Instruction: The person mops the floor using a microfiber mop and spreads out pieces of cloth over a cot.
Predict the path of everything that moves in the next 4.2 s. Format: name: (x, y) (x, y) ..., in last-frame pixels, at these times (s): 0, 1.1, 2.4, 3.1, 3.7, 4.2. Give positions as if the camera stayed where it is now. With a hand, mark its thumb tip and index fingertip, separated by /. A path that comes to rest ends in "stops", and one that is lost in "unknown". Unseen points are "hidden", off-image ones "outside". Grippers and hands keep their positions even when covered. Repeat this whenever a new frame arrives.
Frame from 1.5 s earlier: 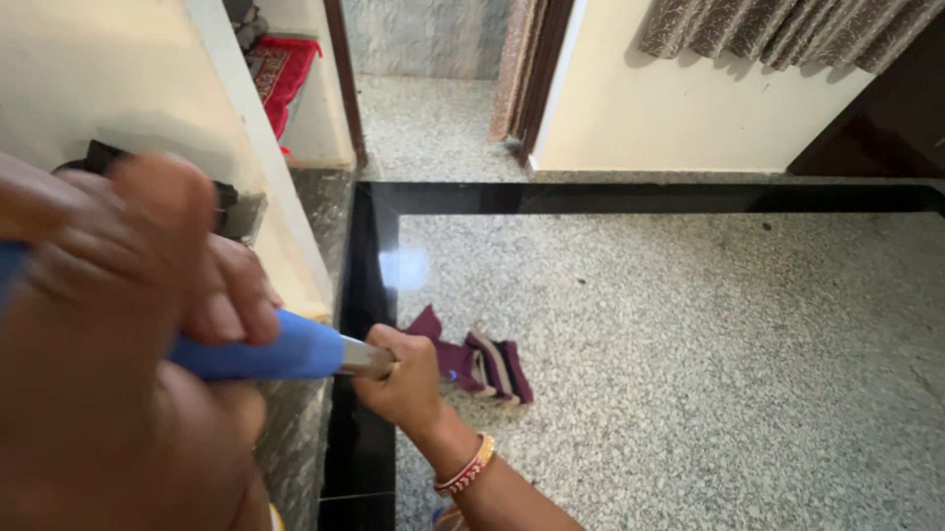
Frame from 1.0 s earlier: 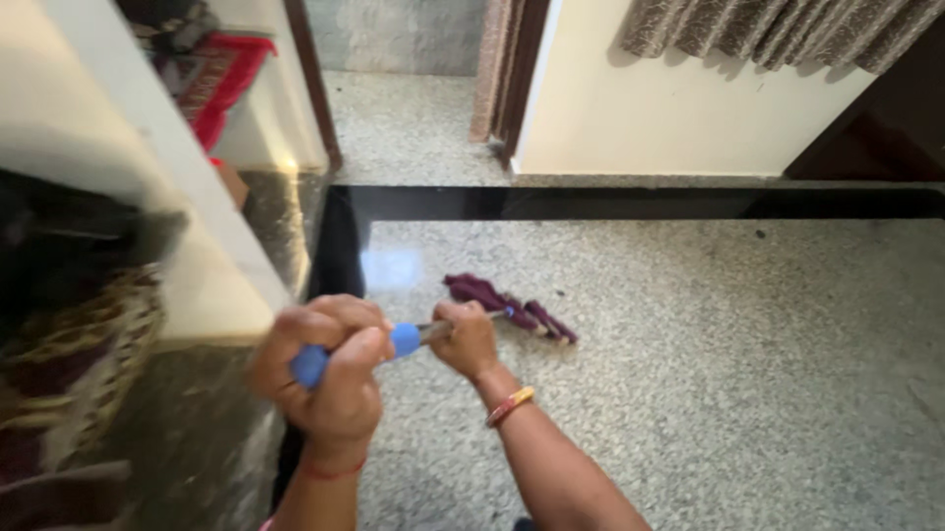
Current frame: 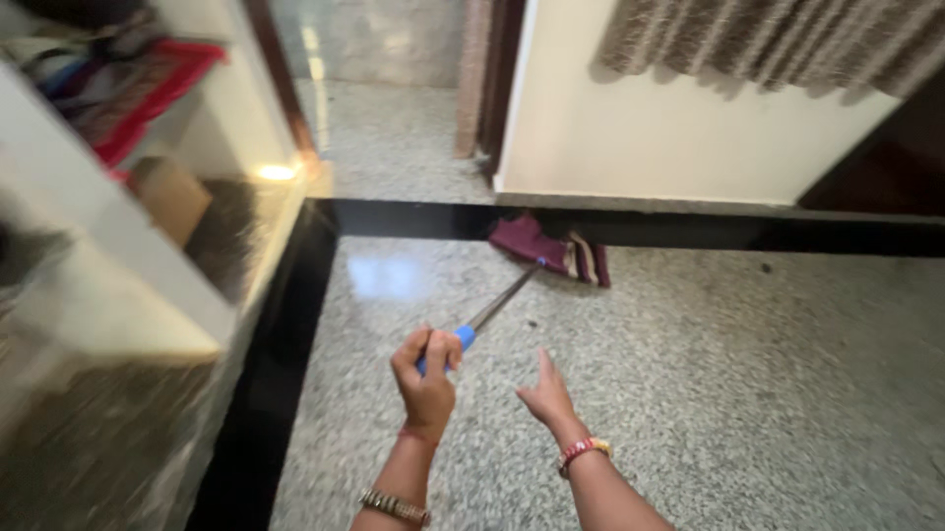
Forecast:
blue-handled mop with maroon cloth head: (502, 299) hidden (784, 274) (763, 322) outside hidden
right hand: (518, 388)/(544, 347) outside (785, 491)/(790, 484) (765, 502)/(765, 503) outside outside

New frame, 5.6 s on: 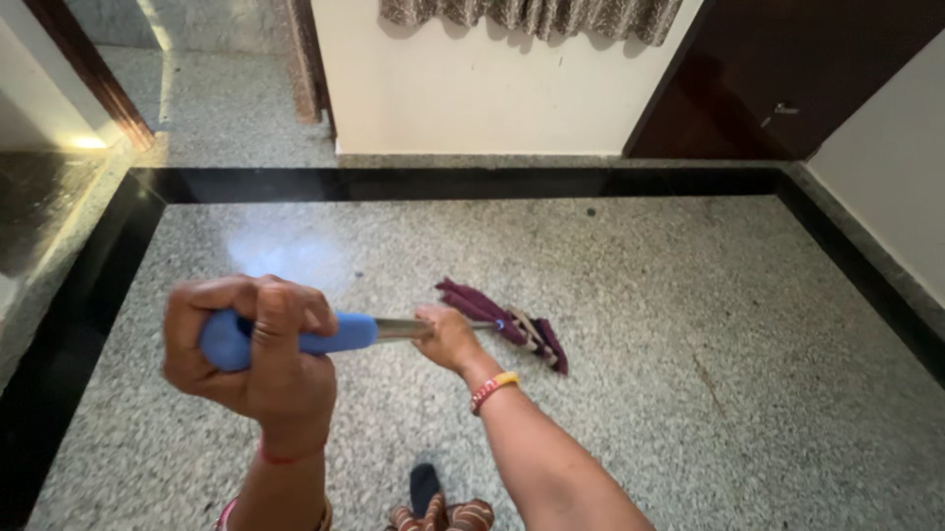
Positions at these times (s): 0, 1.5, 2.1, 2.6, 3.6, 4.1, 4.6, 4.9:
blue-handled mop with maroon cloth head: (408, 329) (610, 107) (662, 99) (642, 126) (700, 189) (795, 165) (820, 208) (838, 263)
left hand: (269, 283)/(257, 306) (621, 64)/(612, 66) (682, 114)/(674, 110) (645, 159)/(639, 154) (808, 135)/(764, 124) (866, 177)/(848, 168) (883, 262)/(875, 251) (903, 362)/(878, 343)
right hand: (412, 336)/(420, 327) (590, 137)/(592, 139) (652, 135)/(650, 129) (616, 165)/(622, 164) (677, 207)/(679, 206) (761, 194)/(765, 193) (787, 253)/(793, 244) (802, 305)/(820, 293)

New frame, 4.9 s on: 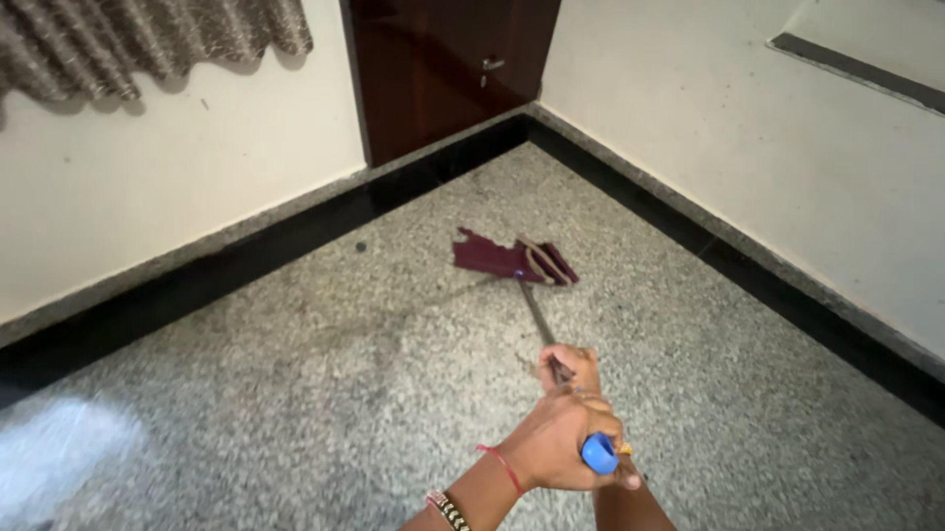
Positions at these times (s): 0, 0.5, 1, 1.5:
blue-handled mop with maroon cloth head: (542, 327) outside outside outside
left hand: (630, 490)/(603, 458) outside unknown
right hand: (540, 372)/(550, 350) outside outside outside/(561, 521)

